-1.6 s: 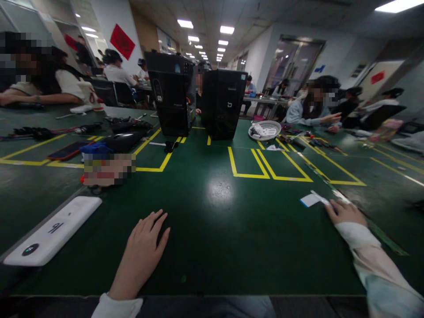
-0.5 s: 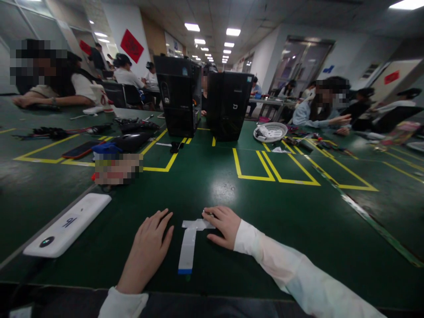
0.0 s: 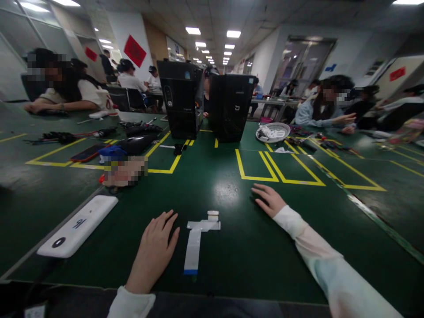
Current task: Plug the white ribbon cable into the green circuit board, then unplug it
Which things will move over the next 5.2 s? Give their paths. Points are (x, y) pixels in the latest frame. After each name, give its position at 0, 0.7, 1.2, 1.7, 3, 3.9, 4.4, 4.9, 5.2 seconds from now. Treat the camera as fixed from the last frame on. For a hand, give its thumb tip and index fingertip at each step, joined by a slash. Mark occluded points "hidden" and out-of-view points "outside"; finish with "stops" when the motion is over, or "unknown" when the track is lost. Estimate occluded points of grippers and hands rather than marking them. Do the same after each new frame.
white ribbon cable: (195, 238) (195, 238) (195, 238) (195, 238) (195, 238) (195, 238) (202, 237) (213, 228) (213, 225)
long green circuit board: (350, 195) (346, 198) (330, 212) hidden (206, 193) stops
left hand: (177, 229)/(176, 215) (178, 229)/(176, 215) (178, 230)/(175, 215) (178, 230)/(175, 214) (178, 230)/(176, 215) (187, 233)/(189, 217) (221, 234)/(227, 221) (230, 228)/(231, 212) (233, 229)/(231, 210)
right hand: (258, 200)/(252, 190) (348, 207)/(358, 210) (350, 233)/(353, 223) unknown

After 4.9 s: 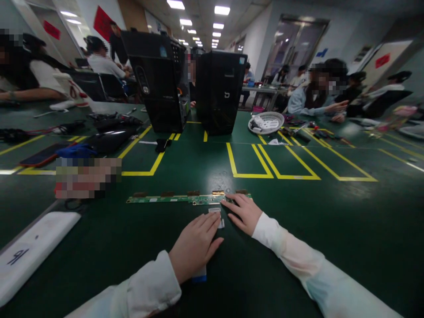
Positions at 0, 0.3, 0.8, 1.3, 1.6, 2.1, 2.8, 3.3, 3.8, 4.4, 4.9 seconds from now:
left hand: (222, 239)/(223, 219) (224, 240)/(223, 217) (223, 238)/(223, 214) (221, 234)/(223, 213) (220, 233)/(223, 213) (222, 233)/(222, 212) (227, 250)/(223, 223) (227, 252)/(223, 225) (228, 248)/(223, 224) (225, 247)/(224, 224) (229, 247)/(225, 222)
right hand: (229, 214)/(222, 202) (230, 214)/(222, 202) (230, 214)/(221, 203) (230, 214)/(222, 203) (230, 214)/(221, 202) (230, 215)/(221, 202) (231, 223)/(223, 211) (232, 223)/(221, 210) (236, 219)/(221, 208) stops

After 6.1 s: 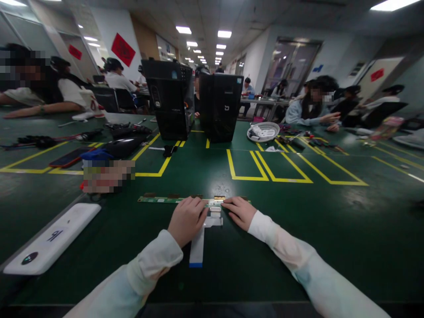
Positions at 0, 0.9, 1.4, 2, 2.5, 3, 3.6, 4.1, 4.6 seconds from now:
white ribbon cable: (199, 233) (200, 231) (218, 234) (310, 240) (310, 227) (309, 212) (309, 195) (301, 199) (238, 199)
long green circuit board: (195, 201) (196, 202) (206, 205) (300, 212) (317, 213) (321, 203) (326, 192) stops
left hand: (208, 208)/(209, 204) (154, 235)/(148, 223) (156, 233)/(150, 221) stops
right hand: (229, 213)/(220, 205) (224, 221)/(215, 211) (235, 230)/(227, 217) (329, 245)/(318, 231) (331, 243)/(326, 227) unknown

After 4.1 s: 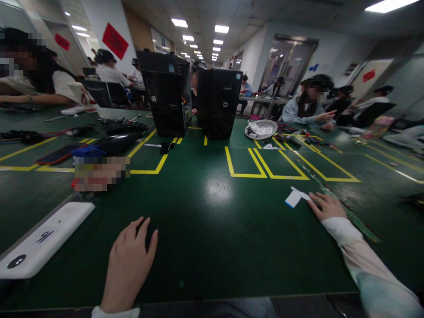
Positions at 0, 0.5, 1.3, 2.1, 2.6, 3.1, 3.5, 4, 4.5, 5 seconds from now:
white ribbon cable: (297, 195) (236, 196) (186, 240) stops
long green circuit board: (323, 187) (323, 187) (323, 187) (319, 195) (316, 200) (314, 201) (308, 205) (295, 202) (254, 200) (214, 198)
right hand: (308, 201)/(309, 195) (251, 195)/(245, 189) (213, 232)/(206, 206) unknown

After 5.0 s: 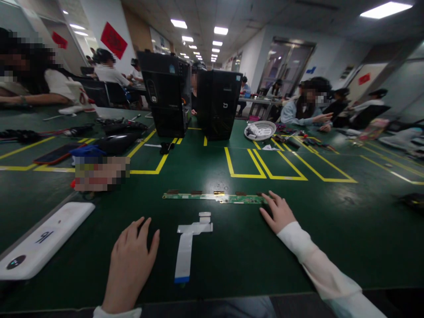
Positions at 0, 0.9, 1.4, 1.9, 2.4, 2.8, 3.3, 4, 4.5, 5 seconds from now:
white ribbon cable: (187, 240) (187, 240) (187, 240) (200, 234) (200, 230) stops
long green circuit board: (215, 198) (187, 196) (191, 196) stops
left hand: (157, 232)/(149, 219) (158, 232)/(149, 220) (186, 235)/(187, 215) (218, 230)/(219, 213) (217, 227)/(218, 210) (218, 226)/(218, 210) (218, 225)/(217, 209) (220, 229)/(217, 210) (223, 231)/(216, 210) (224, 233)/(217, 210)
right hand: (262, 207)/(262, 195) (223, 215)/(218, 201) (225, 214)/(219, 201) stops

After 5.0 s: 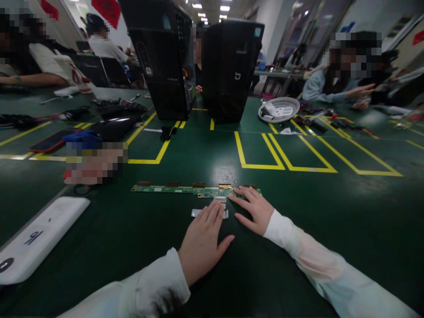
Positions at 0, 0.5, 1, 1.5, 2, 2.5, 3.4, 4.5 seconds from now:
white ribbon cable: (204, 228) (205, 227) (205, 228) (204, 236) (204, 239) (204, 238) (202, 237) (203, 231)
long green circuit board: (196, 190) (196, 190) (196, 190) (192, 198) stops
left hand: (233, 235)/(226, 208) (234, 235)/(226, 206) (230, 236)/(225, 206) (233, 242)/(227, 214) (230, 243)/(226, 216) (231, 244)/(227, 215) (227, 226)/(229, 212) (140, 238)/(136, 220)

